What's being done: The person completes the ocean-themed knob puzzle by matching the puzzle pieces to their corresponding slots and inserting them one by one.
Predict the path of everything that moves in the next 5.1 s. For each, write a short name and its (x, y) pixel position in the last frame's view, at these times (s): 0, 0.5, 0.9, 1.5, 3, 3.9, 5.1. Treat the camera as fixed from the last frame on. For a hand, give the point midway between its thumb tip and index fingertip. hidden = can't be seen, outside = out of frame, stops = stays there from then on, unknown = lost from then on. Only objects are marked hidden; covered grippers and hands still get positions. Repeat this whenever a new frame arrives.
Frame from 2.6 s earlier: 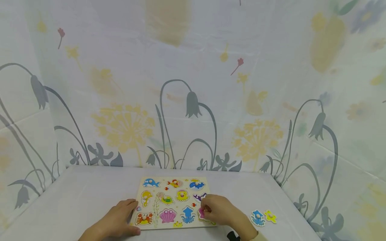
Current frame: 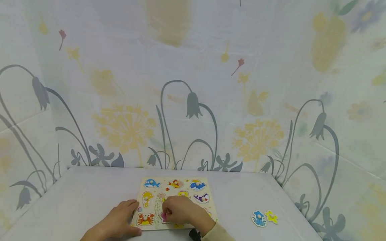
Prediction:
right hand: (168, 216) (167, 216) (168, 215) (194, 213) (249, 206) (254, 213) (254, 214)

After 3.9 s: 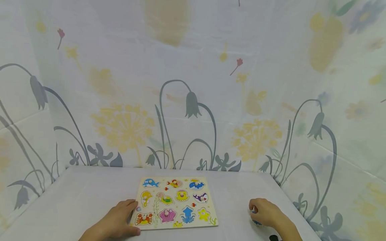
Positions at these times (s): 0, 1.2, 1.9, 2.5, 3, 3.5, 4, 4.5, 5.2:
blue squid puzzle piece: (256, 220) (251, 216) (230, 214) (210, 213) (198, 214) (189, 215) stops
right hand: (252, 212) (253, 213) (231, 210) (209, 209) (198, 210) (190, 211) (187, 213) (186, 214) (202, 210)

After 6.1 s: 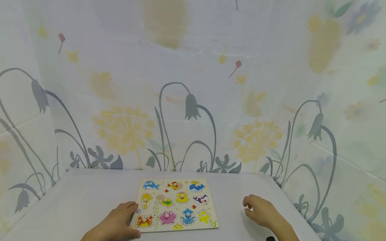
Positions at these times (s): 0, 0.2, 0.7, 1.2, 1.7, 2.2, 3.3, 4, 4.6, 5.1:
yellow starfish puzzle piece: hidden hidden hidden hidden (268, 216) (268, 216) (245, 215) (225, 214) (209, 215) (203, 216)
right hand: (246, 209) (253, 209) (264, 211) (267, 214) (269, 216) (270, 216) (247, 214) (226, 212) (209, 212) (203, 215)

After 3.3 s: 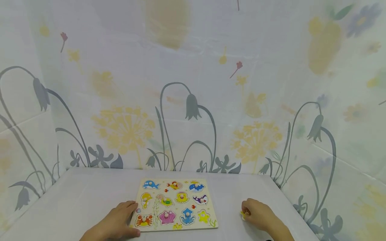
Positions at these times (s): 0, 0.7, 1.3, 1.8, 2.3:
yellow starfish puzzle piece: (244, 215) (224, 214) (208, 215) (203, 216) hidden
right hand: (246, 214) (225, 212) (209, 212) (203, 215) unknown

